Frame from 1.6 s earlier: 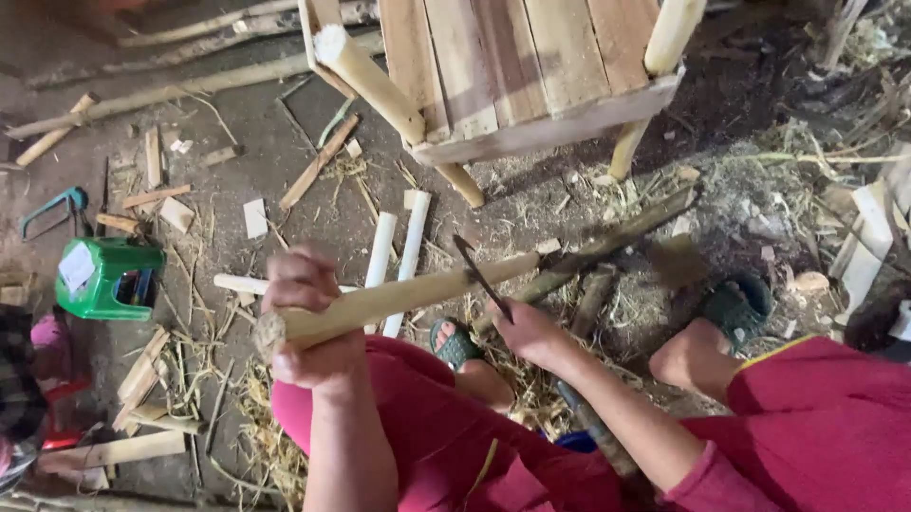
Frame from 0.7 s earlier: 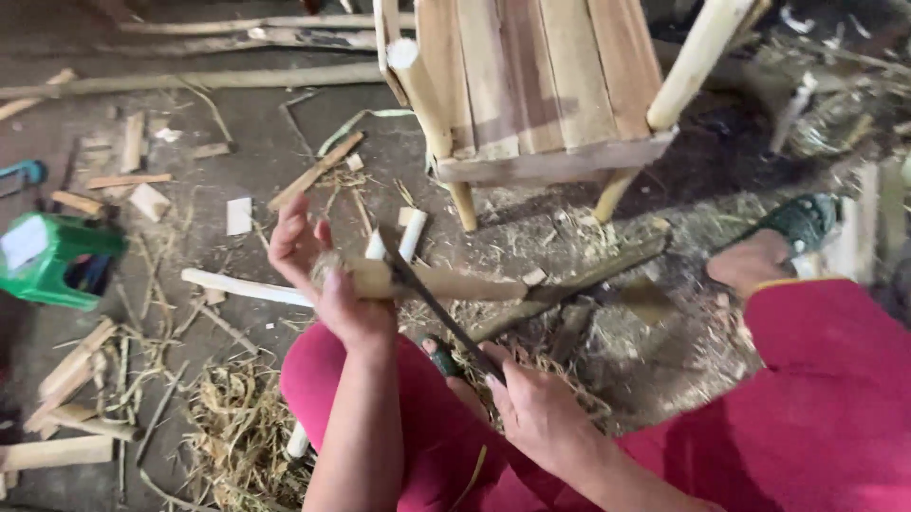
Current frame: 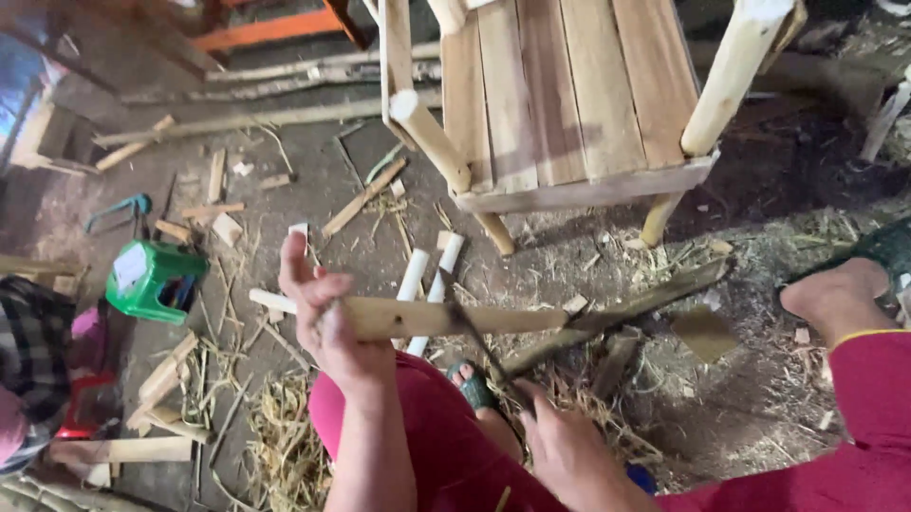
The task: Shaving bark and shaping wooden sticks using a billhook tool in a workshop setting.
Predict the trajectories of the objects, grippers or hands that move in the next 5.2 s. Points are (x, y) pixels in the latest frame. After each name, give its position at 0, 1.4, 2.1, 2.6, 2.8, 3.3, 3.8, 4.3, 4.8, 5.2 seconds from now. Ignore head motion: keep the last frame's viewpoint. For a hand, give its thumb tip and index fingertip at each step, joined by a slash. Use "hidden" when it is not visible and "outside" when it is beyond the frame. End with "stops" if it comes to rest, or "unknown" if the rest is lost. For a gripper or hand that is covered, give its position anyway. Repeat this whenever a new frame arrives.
curved billhook: (512, 391) (530, 377) (495, 373) (525, 357) (558, 372) (541, 348) (495, 372) (513, 375) (545, 360) (567, 359)
peeled stick with dark knots: (448, 319) (433, 317) (408, 306) (413, 303) (426, 302) (425, 287) (420, 326) (453, 322) (441, 309) (394, 346)
left hand: (338, 305)/(357, 287) (320, 344)/(319, 295) (365, 263)/(327, 278) (366, 270)/(364, 277) (398, 280)/(364, 259) (400, 249)/(358, 240) (379, 304)/(371, 290) (377, 371)/(421, 315) (337, 327)/(377, 289) (219, 445)/(283, 352)
right hand: (527, 419)/(520, 383) (538, 399)/(531, 378) (511, 406)/(505, 376) (531, 387)/(531, 363) (553, 378)/(546, 373) (553, 372)/(551, 346) (503, 403)/(508, 365) (534, 414)/(531, 368) (559, 393)/(548, 374) (586, 395)/(578, 351)

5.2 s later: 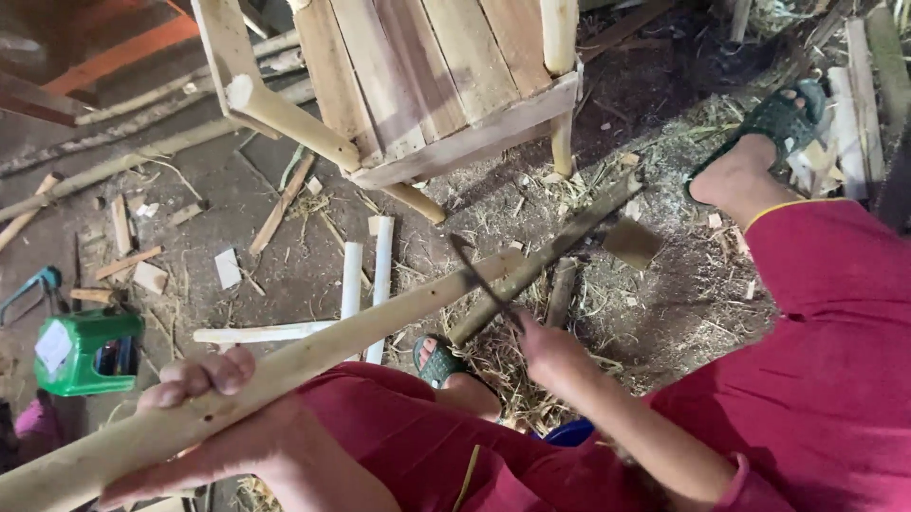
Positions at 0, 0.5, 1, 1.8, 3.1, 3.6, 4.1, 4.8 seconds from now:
curved billhook: (515, 321) (508, 334) (477, 337) (435, 360) (601, 313) (485, 385) (452, 430) (528, 342)
peeled stick with dark knots: (306, 356) (325, 340) (348, 302) (362, 325) (240, 328) (420, 392) (446, 380) (437, 401)
left hand: (124, 505)/(176, 394) (240, 377)/(260, 338) (240, 348)/(226, 297) (285, 327)/(246, 295) (289, 273)/(305, 272) (410, 447)/(427, 399) (430, 448)/(426, 440) (398, 497)/(417, 426)
right hand: (539, 351)/(524, 311) (516, 356)/(503, 313) (489, 358)/(487, 335) (466, 403)/(440, 347) (619, 316)/(568, 322) (520, 395)/(524, 415) (486, 450)/(487, 455) (547, 358)/(566, 380)

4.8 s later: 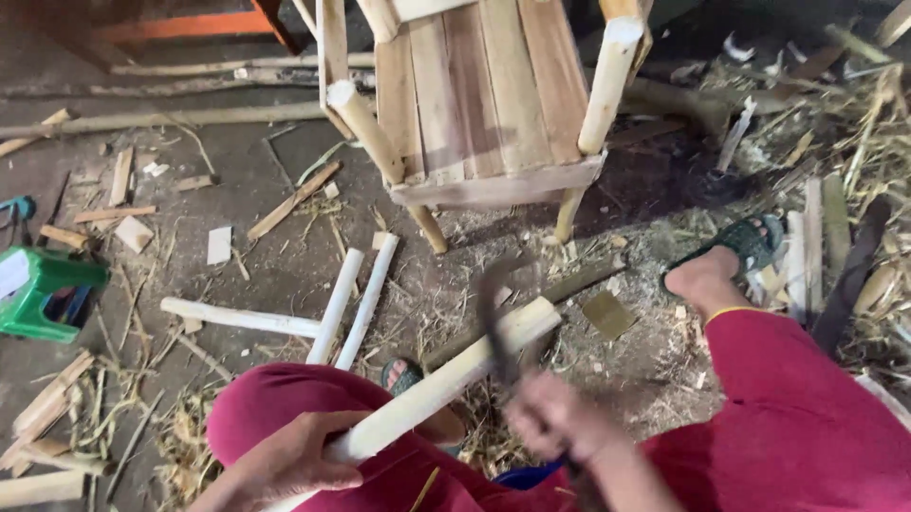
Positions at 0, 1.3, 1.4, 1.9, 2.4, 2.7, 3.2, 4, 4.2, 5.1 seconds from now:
curved billhook: (508, 373) (499, 379) (530, 370) (536, 355) (458, 419) (479, 401) (533, 351) (453, 415) (487, 390) (583, 327)
peeled stick with dark knots: (413, 408) (391, 420) (402, 408) (412, 381) (402, 409) (402, 415) (372, 443) (385, 420) (374, 422) (359, 435)
left hand: (359, 489)/(388, 428) (350, 487)/(382, 437) (353, 476)/(384, 428) (349, 462)/(376, 416) (381, 460)/(400, 415) (373, 468)/(396, 409) (365, 477)/(397, 419) (378, 454)/(395, 404) (368, 458)/(385, 404) (356, 473)/(373, 424)
right hand: (522, 391)/(535, 414) (509, 390)/(509, 406) (536, 369)/(522, 370) (625, 251)/(619, 248) (479, 430)/(464, 429) (494, 423)/(488, 379) (540, 398)/(544, 338) (470, 463)/(454, 419) (501, 432)/(489, 388) (566, 362)/(573, 314)

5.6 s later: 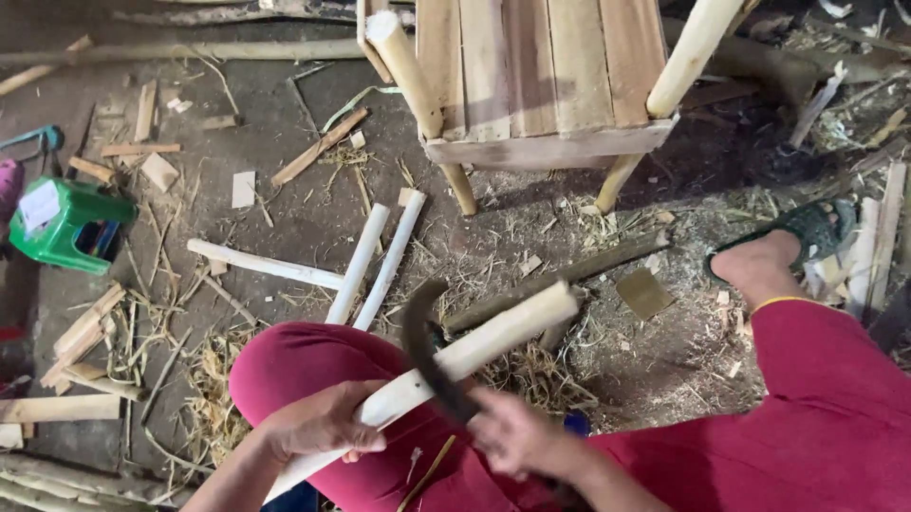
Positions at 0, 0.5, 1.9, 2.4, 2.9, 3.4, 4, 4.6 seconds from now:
curved billhook: (448, 395) (490, 371) hidden hidden (823, 414) (517, 410) (603, 385) (516, 401)
peeled stick with dark knots: (399, 398) (395, 396) (459, 303) stops
slightly bent white peeled stick: (268, 266) (268, 266) (263, 274) (115, 257) (505, 231) (593, 334) (540, 340) (556, 332)
left hand: (386, 445)/(409, 407) (378, 433)/(385, 424) (348, 282)/(335, 302) (227, 304)/(207, 301) (333, 509)/(342, 432) (461, 413)/(477, 384) (425, 396)/(454, 369) (422, 383)/(459, 347)
right hand: (482, 437)/(461, 391) (519, 395)/(508, 365) unknown

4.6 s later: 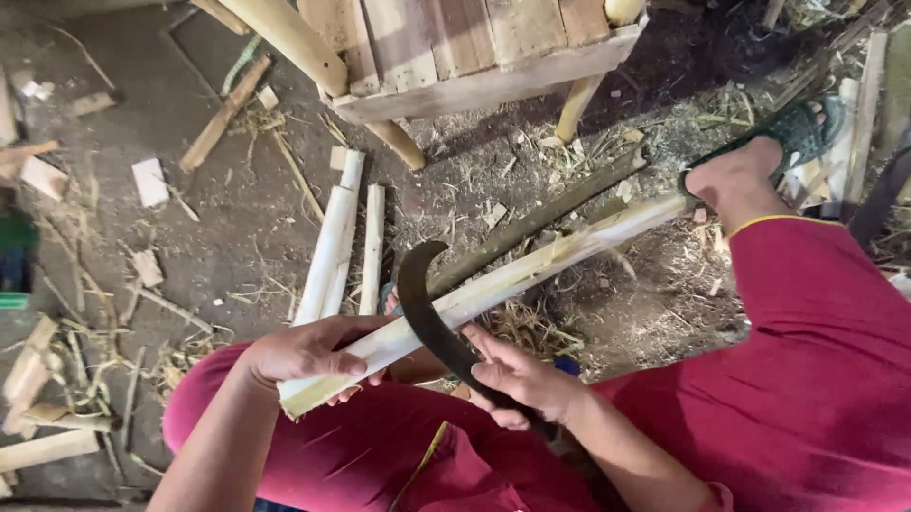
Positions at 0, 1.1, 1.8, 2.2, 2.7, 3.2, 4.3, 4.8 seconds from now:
curved billhook: (467, 367) (503, 274) (441, 299) (386, 343) (385, 348) (380, 349) (397, 335) (385, 350)
slightly bent white peeled stick: (491, 290) (411, 250) (396, 252) (400, 264) (399, 271) (403, 266) stops
left hand: (356, 371)/(399, 321) (358, 273)/(311, 238) (335, 315)/(269, 286) (347, 339)/(282, 301) (345, 353)/(279, 305) (335, 354)/(269, 296) (308, 330)/(267, 280) (306, 335)/(260, 283)
right hand: (486, 360)/(453, 318) (502, 305)/(503, 257) (447, 334)/(437, 297) (419, 396)/(401, 343) (420, 389)/(395, 341) (409, 380)/(386, 334) (435, 376)/(423, 331) (422, 383)/(399, 353)

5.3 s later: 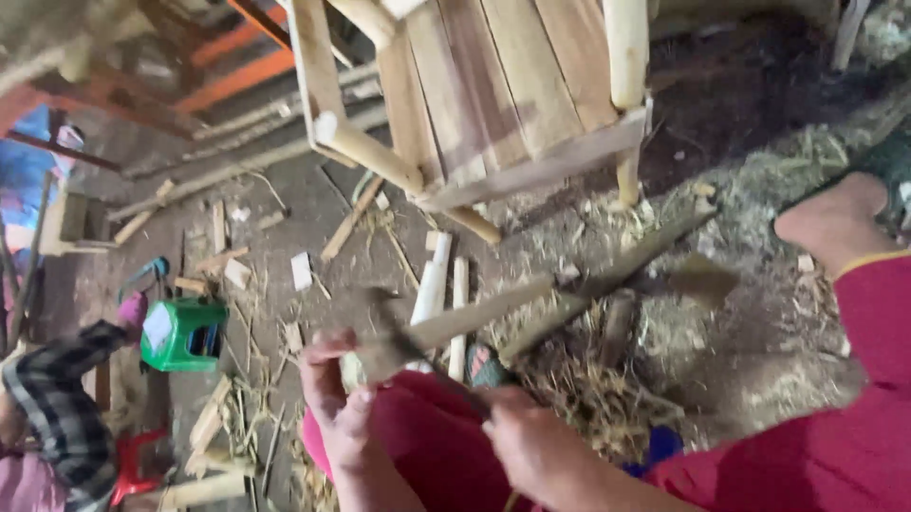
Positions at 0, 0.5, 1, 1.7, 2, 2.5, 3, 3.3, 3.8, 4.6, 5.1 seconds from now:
curved billhook: (455, 387) (437, 418) (451, 412) (488, 370) (496, 323) (490, 341) (446, 397) (456, 396) (442, 408) (517, 349) (521, 345)
slightly bent white peeled stick: (455, 323) (449, 326) (446, 333) (441, 332) (442, 307) (460, 305) (463, 319) (464, 327) (456, 325) (446, 328) (444, 324)
left hand: (372, 388)/(352, 350) (374, 392)/(343, 354) (385, 386)/(357, 354) (384, 384)/(350, 351) (388, 329)/(357, 313) (398, 326)/(359, 298) (379, 376)/(353, 341) (380, 381)/(352, 347) (372, 384)/(344, 347) (343, 361)/(325, 344) (320, 366)/(310, 337)
right hand: (499, 435)/(480, 388) (489, 464)/(470, 425) (488, 457)/(471, 428) (509, 415)/(494, 384) (533, 332)/(522, 322) (632, 286)/(636, 273) (502, 452)/(479, 407) (504, 436)/(488, 404) (494, 440)/(478, 404) (535, 387)/(526, 361) (539, 385)/(529, 347)

